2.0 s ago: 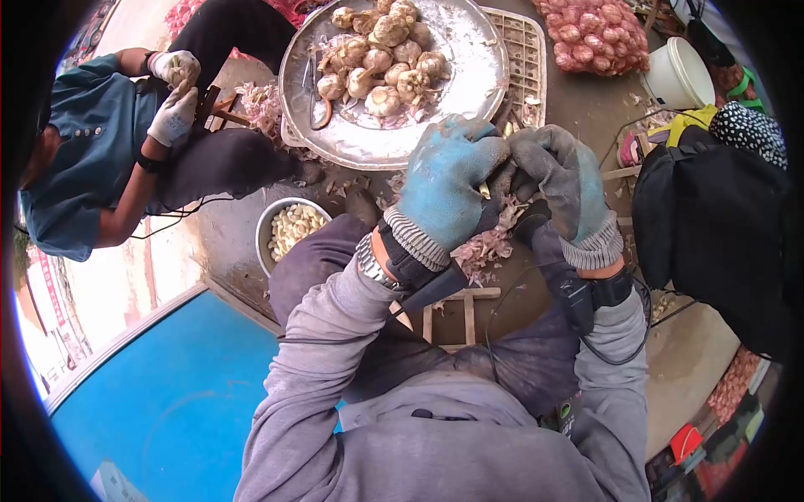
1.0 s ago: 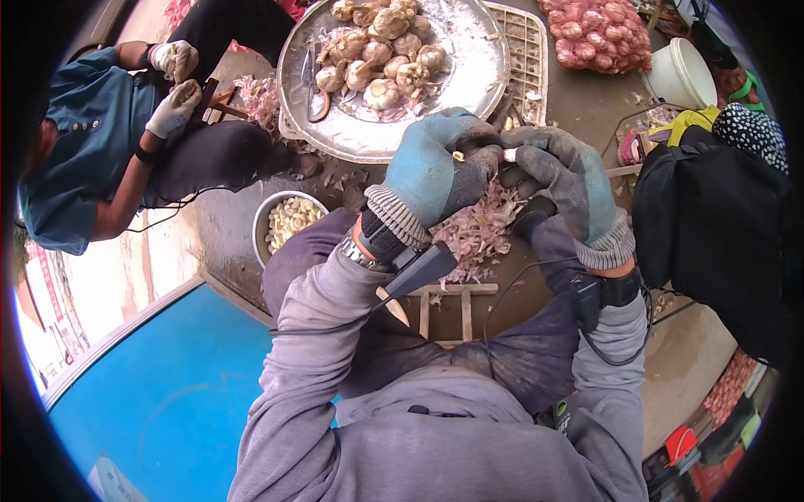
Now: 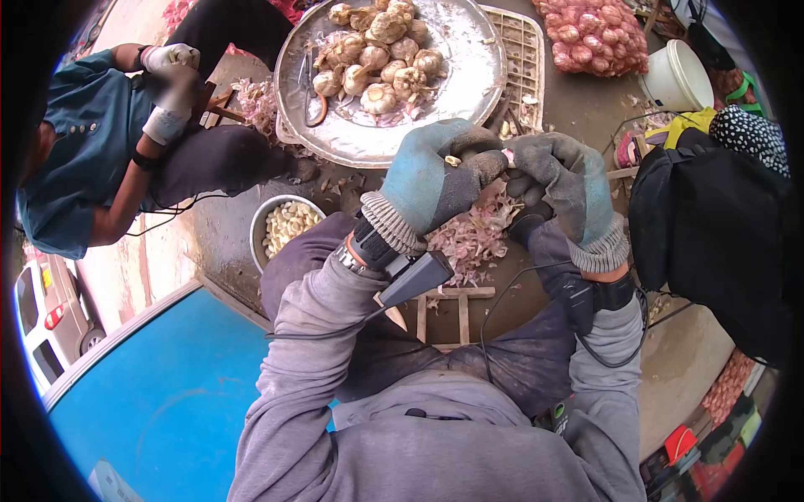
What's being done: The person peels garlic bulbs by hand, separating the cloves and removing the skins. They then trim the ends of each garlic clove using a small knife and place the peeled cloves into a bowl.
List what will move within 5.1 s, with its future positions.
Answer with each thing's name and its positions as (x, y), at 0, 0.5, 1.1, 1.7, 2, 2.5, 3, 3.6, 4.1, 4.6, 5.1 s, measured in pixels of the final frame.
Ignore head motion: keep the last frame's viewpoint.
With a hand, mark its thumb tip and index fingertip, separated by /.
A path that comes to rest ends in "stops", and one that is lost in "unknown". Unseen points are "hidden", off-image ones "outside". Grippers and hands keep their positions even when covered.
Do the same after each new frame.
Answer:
garlic bulb with stem: (457, 161) (468, 167) (475, 164) (463, 153) (462, 153) (466, 159) (467, 161) (473, 161) (460, 156) (469, 168) (467, 173)
left hand: (498, 163)/(493, 150) (510, 177)/(508, 152) (514, 182)/(507, 153) (503, 150)/(501, 136) (505, 150)/(503, 133) (504, 160)/(507, 141) (505, 159)/(511, 137) (510, 165)/(514, 135) (506, 156)/(510, 137) (500, 167)/(503, 146) (510, 168)/(511, 145)
right hand: (524, 151)/(510, 149) (537, 145)/(515, 158) (542, 144)/(519, 160) (545, 136)/(523, 145) (544, 140)/(521, 146) (548, 140)/(524, 151) (551, 146)/(523, 158) (550, 145)/(523, 154) (577, 151)/(561, 139) (525, 159)/(519, 155) (525, 156)/(520, 155)

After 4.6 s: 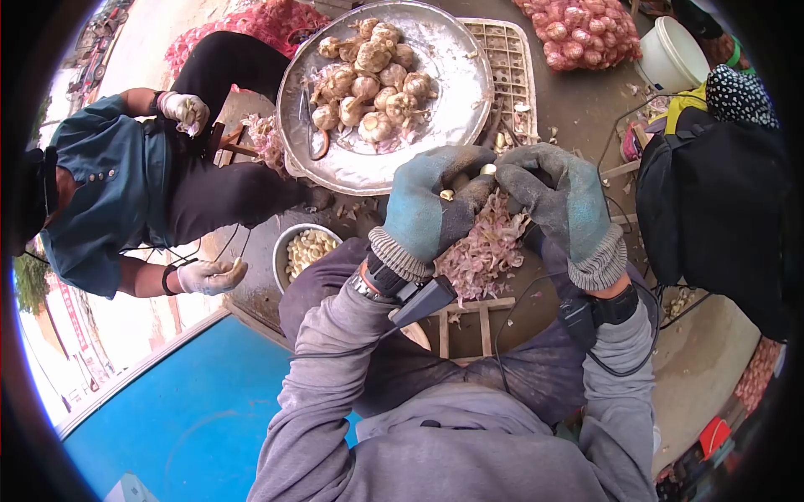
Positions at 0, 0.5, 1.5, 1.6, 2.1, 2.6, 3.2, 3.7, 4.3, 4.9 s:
garlic bulb with stem: (455, 188) (450, 194) (467, 187) (427, 178) (339, 326) (340, 166) (499, 142) (546, 173) (509, 155) (518, 157)
curved garlic clove: hidden hidden hidden hidden hidden hidden hidden hidden (551, 159) (564, 145)
left hand: (484, 184)/(486, 162) (490, 184)/(490, 161) (474, 186)/(473, 166) (443, 174)/(439, 153) (289, 315)/(341, 286) (321, 150)/(308, 113) (518, 175)/(488, 96) (557, 207)/(555, 130) (533, 189)/(517, 123) (546, 197)/(526, 118)
right hand: (506, 173)/(501, 170) (507, 169)/(503, 168) (511, 147)/(490, 144) (527, 127)/(504, 111) (334, 211)/(348, 200) (442, 104)/(428, 95) (587, 121)/(586, 105) (561, 164)/(556, 157) (576, 136)/(538, 138) (596, 127)/(553, 141)

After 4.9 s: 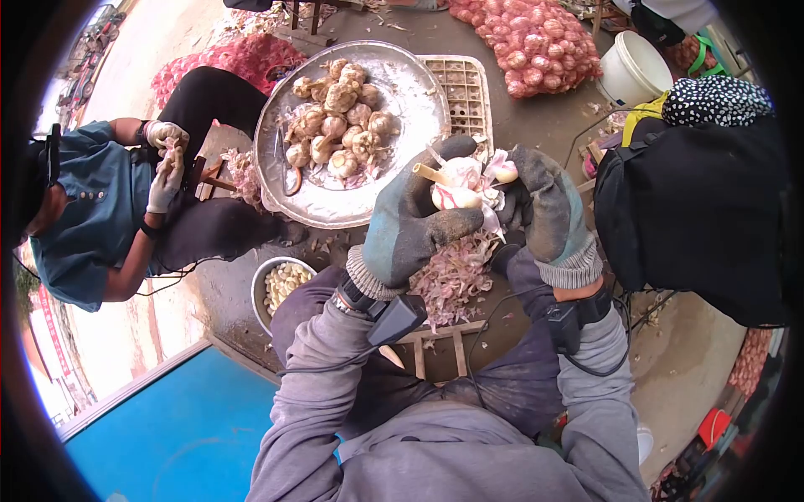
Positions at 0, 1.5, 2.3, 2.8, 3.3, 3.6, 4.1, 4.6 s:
garlic bulb with stem: (460, 186) (434, 211) (426, 201) (403, 197) (403, 205) (379, 197) (402, 204) (436, 196)
curved garlic clove: (504, 171) (486, 194) (472, 204) (455, 201) (449, 198) (461, 194) (491, 184) (491, 200)
left hand: (482, 219)/(466, 151) (460, 203)/(458, 191) (454, 196)/(454, 193) (432, 191)/(438, 192) (434, 207)/(434, 195) (405, 184)/(414, 183) (437, 213)/(441, 212) (452, 216)/(451, 164)
right hand: (531, 151)/(495, 168) (488, 166)/(488, 183) (478, 185)/(473, 187) (467, 198)/(458, 167) (450, 206)/(445, 167) (463, 196)/(455, 165) (504, 164)/(476, 175) (453, 194)/(454, 181)

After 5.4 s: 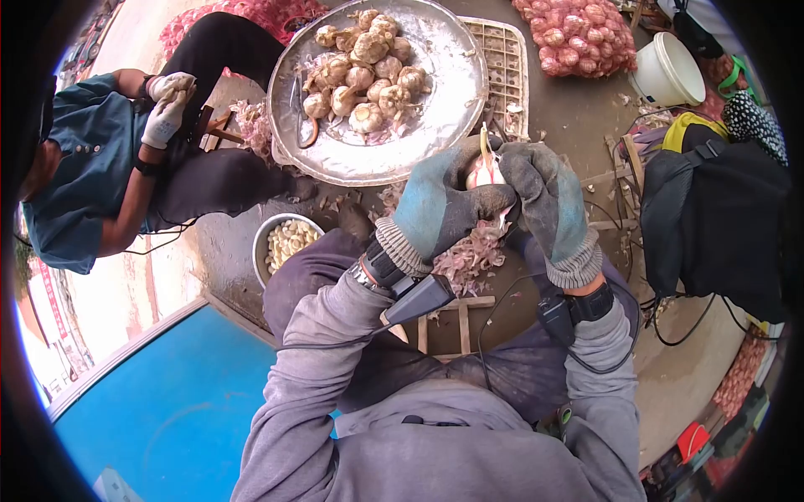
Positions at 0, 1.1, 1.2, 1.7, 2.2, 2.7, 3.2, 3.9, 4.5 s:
garlic bulb with stem: (485, 176) (472, 144) (472, 160) (434, 156) (467, 191) (473, 205) (466, 191) (456, 180) (456, 172)
curved garlic clove: hidden hidden (554, 183) (557, 185) (533, 193) hidden hidden (520, 189) (517, 184)
plump pink-skinned garlic clove: hidden (552, 146) (534, 148) (533, 154) (509, 169) (503, 182) (499, 184) (500, 157) (495, 145)
left hand: (513, 201)/(502, 147) (469, 140)/(476, 113) (494, 170)/(493, 144) (471, 168)/(474, 163) (495, 185)/(498, 161) (485, 192)/(491, 178) (485, 187)/(485, 168) (493, 175)/(484, 151) (482, 171)/(466, 135)
right hand: (509, 159)/(501, 160) (575, 129)/(542, 143) (555, 135)/(534, 146) (557, 134)/(534, 151) (512, 147)/(509, 165) (503, 155)/(509, 178) (497, 162)/(497, 178) (522, 144)/(492, 157) (521, 140)/(486, 147)

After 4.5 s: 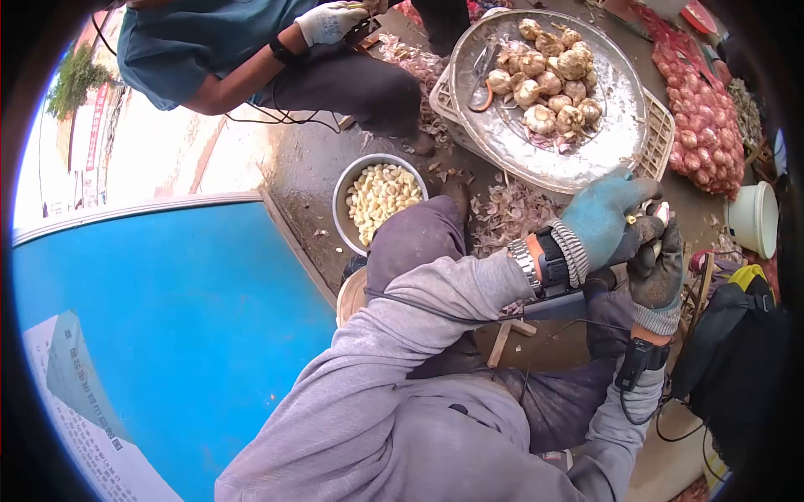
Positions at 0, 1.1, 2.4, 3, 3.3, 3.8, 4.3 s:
garlic bulb with stem: (634, 217) (601, 182) (618, 235) (493, 374) (499, 403) (505, 412) (507, 411)
plump pink-skinned garlic clove: (662, 213) hidden hidden (535, 371) (539, 403) stops
small knife: hidden hidden (692, 265) (596, 397) (587, 418) (593, 423) (594, 421)
left hand: (654, 227)/(653, 196) (608, 168)/(606, 145) (642, 260)/(648, 228) (532, 384)/(545, 355) (536, 417)/(552, 391) (543, 414)/(550, 397) (544, 413)/(550, 395)
right hand: (673, 219)/(650, 209) (473, 207)/(471, 177) (699, 258)/(681, 244) (563, 397)/(572, 375) (571, 422)/(576, 392) stops

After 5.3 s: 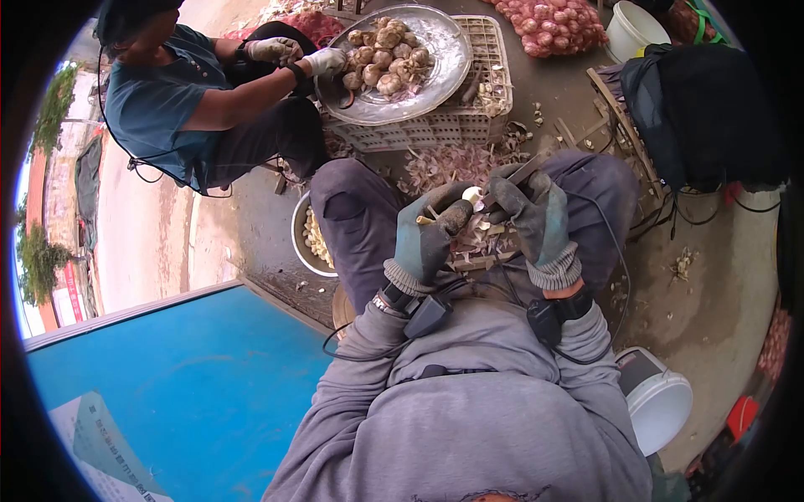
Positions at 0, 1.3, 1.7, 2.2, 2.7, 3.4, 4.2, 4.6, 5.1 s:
garlic bulb with stem: (440, 216) (453, 217) (453, 219) (448, 219) (453, 215) (457, 217) (460, 216) (457, 217) (459, 225)
small knife: (520, 174) (529, 173) (532, 178) (543, 177) (529, 178) (532, 178) (533, 181) (531, 181) (525, 185)
left hand: (468, 206)/(466, 186) (482, 209)/(475, 192) (483, 212)/(484, 197) (479, 209)/(481, 196) (482, 209)/(475, 192) (485, 212)/(481, 197) (489, 212)/(482, 191) (482, 211)/(479, 194) (483, 222)/(481, 203)
right hand: (508, 181)/(499, 174) (524, 176)/(501, 169) (534, 180)/(507, 176) (533, 184)/(520, 176) (531, 177)/(501, 169) (513, 184)/(507, 174) (518, 191)/(511, 180) (508, 194)/(505, 177) (503, 198)/(501, 183)

